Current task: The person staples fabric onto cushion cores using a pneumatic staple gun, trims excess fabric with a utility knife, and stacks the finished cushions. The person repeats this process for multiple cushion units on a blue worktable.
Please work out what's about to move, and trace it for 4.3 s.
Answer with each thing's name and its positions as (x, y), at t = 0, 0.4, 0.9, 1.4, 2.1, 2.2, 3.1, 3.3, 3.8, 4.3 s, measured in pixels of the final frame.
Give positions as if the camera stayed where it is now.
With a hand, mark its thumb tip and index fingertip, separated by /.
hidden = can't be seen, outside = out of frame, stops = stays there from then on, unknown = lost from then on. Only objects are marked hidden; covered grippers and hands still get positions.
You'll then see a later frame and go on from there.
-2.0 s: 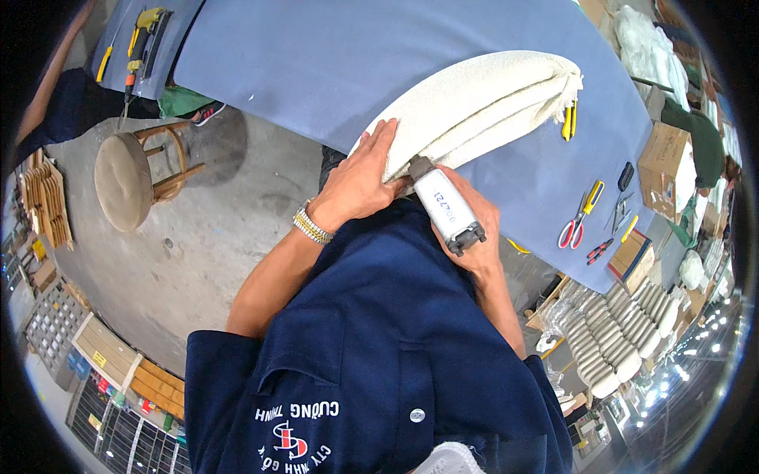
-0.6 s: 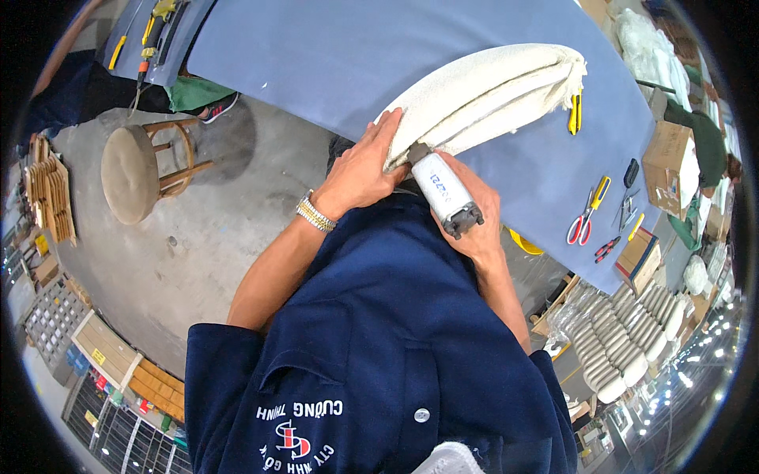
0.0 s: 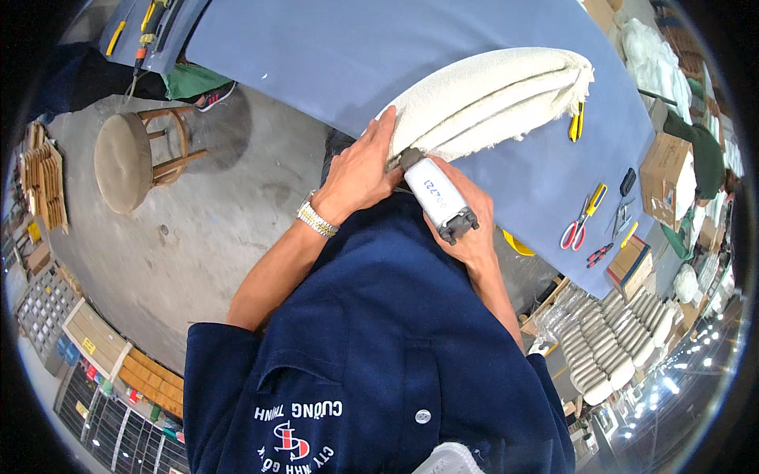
cream fabric-covered cushion: (486, 102) (479, 108) (484, 101) (479, 99) (501, 59) (502, 62) (533, 91) (530, 92) (531, 82) (540, 81)
silver pneumatic staple gun: (439, 197) (437, 211) (491, 207) (531, 165) stops
yellow utility knife: (576, 122) (576, 122) (576, 122) (576, 122) (576, 122) (576, 122) (569, 105) (594, 113) (579, 88) (571, 90)
left hand: (397, 169)/(388, 108) (392, 177)/(389, 113) (398, 166)/(388, 107) (414, 161)/(401, 102) (387, 77)/(428, 18) (392, 81)/(426, 21) (555, 48)/(571, 35) (552, 41)/(562, 33) (565, 48)/(552, 32) (569, 39)/(556, 41)
right hand: (425, 205)/(431, 158) (425, 216)/(429, 171) (478, 214)/(497, 173) (494, 96)/(524, 95) (468, 68)/(462, 35) (496, 69)/(501, 40) (570, 99)/(573, 104) (603, 102)/(598, 103) (587, 65)/(587, 76) (578, 64)/(579, 77)

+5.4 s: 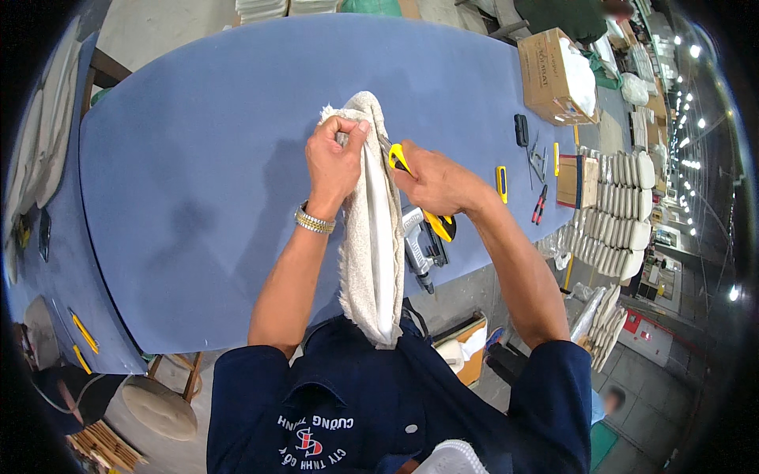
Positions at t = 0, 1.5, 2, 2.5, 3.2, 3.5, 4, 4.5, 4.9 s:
cream fabric-covered cushion: (372, 219) (396, 245) (384, 229) (388, 239) (381, 241) (380, 238) (379, 245) stops
yellow utility knife: (417, 187) (413, 316) (409, 307) (404, 311) (411, 299) (412, 298) (406, 323) (425, 327) (411, 301)
cream fabric offcut strip: hidden hidden (375, 275) (382, 221) (389, 206) (388, 201) (383, 217) (391, 217) (390, 215)
left hand: (365, 124)/(355, 134) (413, 115)/(405, 127) (397, 237)/(370, 242) (379, 225)/(374, 236) (377, 224)/(371, 238) (378, 225)/(374, 236) (382, 226)/(366, 241) (391, 226)/(376, 244) (390, 226)/(375, 243)
right hand: (396, 174)/(408, 169) (402, 311)/(412, 298) (407, 298)/(412, 291) (402, 305)/(406, 294) (405, 289)/(413, 277) (407, 292)/(412, 282) (401, 319)/(406, 306) (416, 322)/(422, 310) (405, 294)/(411, 281)

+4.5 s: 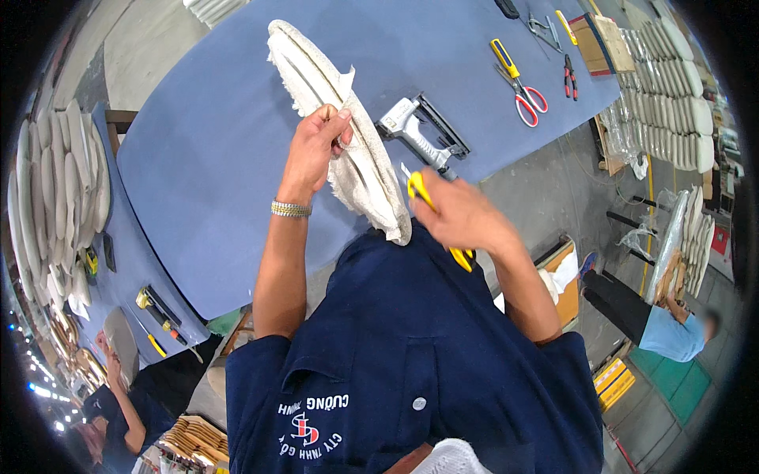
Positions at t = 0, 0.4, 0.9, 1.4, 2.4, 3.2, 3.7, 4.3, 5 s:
cream fabric-covered cushion: (340, 128) (337, 129) (337, 133) (332, 132) (333, 128) (351, 123) (322, 142) (300, 158) (300, 158)
yellow utility knife: (435, 216) (405, 185) (412, 205) (422, 238) (427, 242) (439, 261) (428, 259) (457, 128) (472, 114)
cream fabric offcut strip: (343, 101) (341, 99) (340, 103) (349, 127) (381, 169) (390, 173) (338, 172) (338, 228) (493, 233)
left hand: (347, 110)/(339, 131) (346, 109)/(338, 131) (347, 111)/(339, 131) (352, 138)/(346, 149) (374, 171)/(369, 187) (391, 169)/(380, 184) (335, 169)/(325, 188) (355, 232)/(348, 224) (499, 238)/(496, 234)
right hand: (413, 206)/(425, 195) (387, 174)/(400, 163) (393, 196)/(406, 183) (405, 230)/(415, 219) (411, 230)/(421, 220) (421, 258)/(432, 243) (407, 260)/(414, 242) (449, 127)/(453, 113) (514, 202)/(479, 203)

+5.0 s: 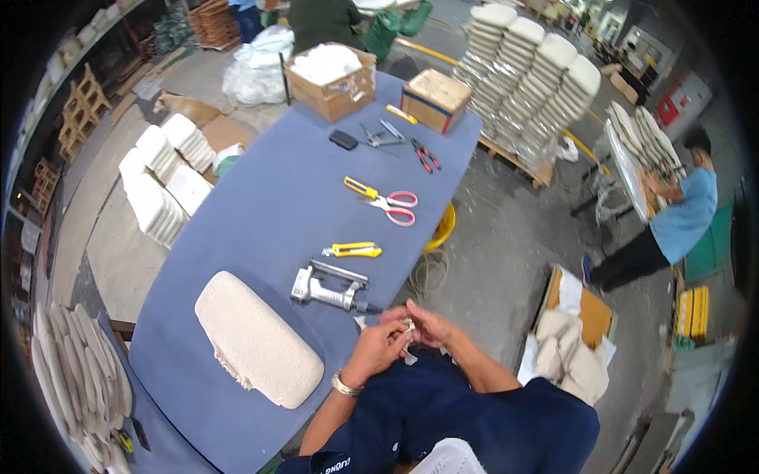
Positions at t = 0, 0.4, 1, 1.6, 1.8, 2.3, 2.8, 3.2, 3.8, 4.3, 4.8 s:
silver pneumatic staple gun: (330, 288) (330, 288) (330, 288) (330, 288) (330, 288) (330, 288) (330, 288) (330, 278) (320, 247) (318, 255) (318, 255)
cream fabric offcut strip: (406, 331) (460, 290) (452, 202) hidden hidden hidden hidden hidden hidden hidden hidden
left hand: (409, 332)/(408, 330) (425, 303)/(418, 298) (388, 423)/(391, 421) (383, 399)/(386, 392) (375, 402)/(379, 396) (326, 438)/(323, 438) (335, 429)/(340, 428) (388, 428)/(385, 433) (373, 411)/(376, 411) (363, 432)/(365, 427) (236, 391)/(228, 386)
right hand: (409, 298)/(384, 316) (461, 292)/(459, 301) (451, 211)/(451, 212) (469, 266)/(470, 264) (464, 264)/(467, 263) (414, 331)/(417, 327) (372, 328)/(374, 328) (354, 282)/(358, 282) (348, 271)/(341, 247) (327, 286)/(328, 274) (255, 348)/(252, 323)

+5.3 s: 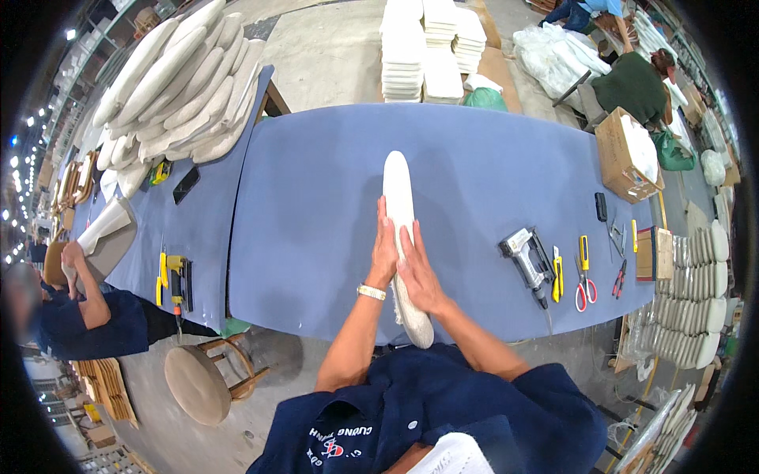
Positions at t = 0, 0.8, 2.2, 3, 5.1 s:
cream fabric-covered cushion: (404, 246) (447, 290) (429, 264) (422, 267) (431, 259)
left hand: (383, 208)/(386, 194) (418, 262)/(428, 214) (370, 209)/(392, 178) (401, 265)/(399, 247) (379, 323)/(357, 297)
right hand: (394, 262)/(402, 226) (485, 247)/(456, 209) (464, 221)/(442, 193) (434, 273)/(424, 264) (469, 204)/(465, 202)

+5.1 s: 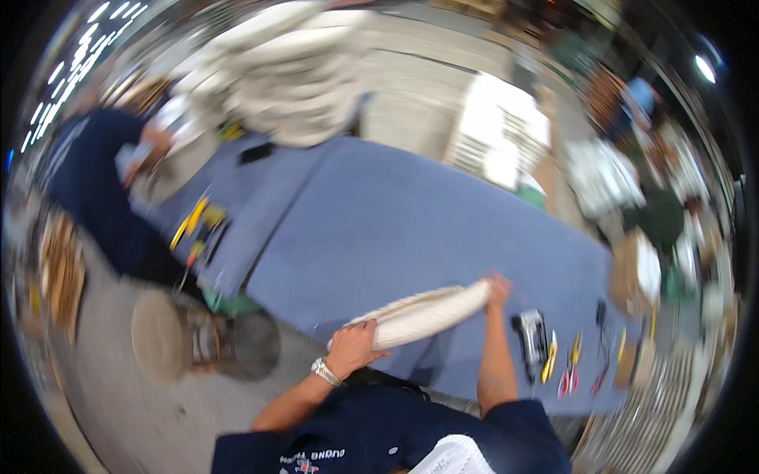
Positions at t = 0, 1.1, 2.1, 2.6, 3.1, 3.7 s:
cream fabric-covered cushion: (415, 315) (388, 322) (390, 338) (413, 323) (423, 336) (364, 326)
left hand: (367, 359)/(350, 333) (347, 355)/(342, 318) (397, 330)/(387, 298) (467, 346)/(443, 321) (480, 335)/(456, 318) (332, 262)/(332, 268)
right hand: (448, 278)/(444, 276) (439, 269)/(426, 280) (459, 355)/(440, 350) (471, 346)/(452, 333) (478, 362)/(456, 353) (441, 363)/(424, 349)

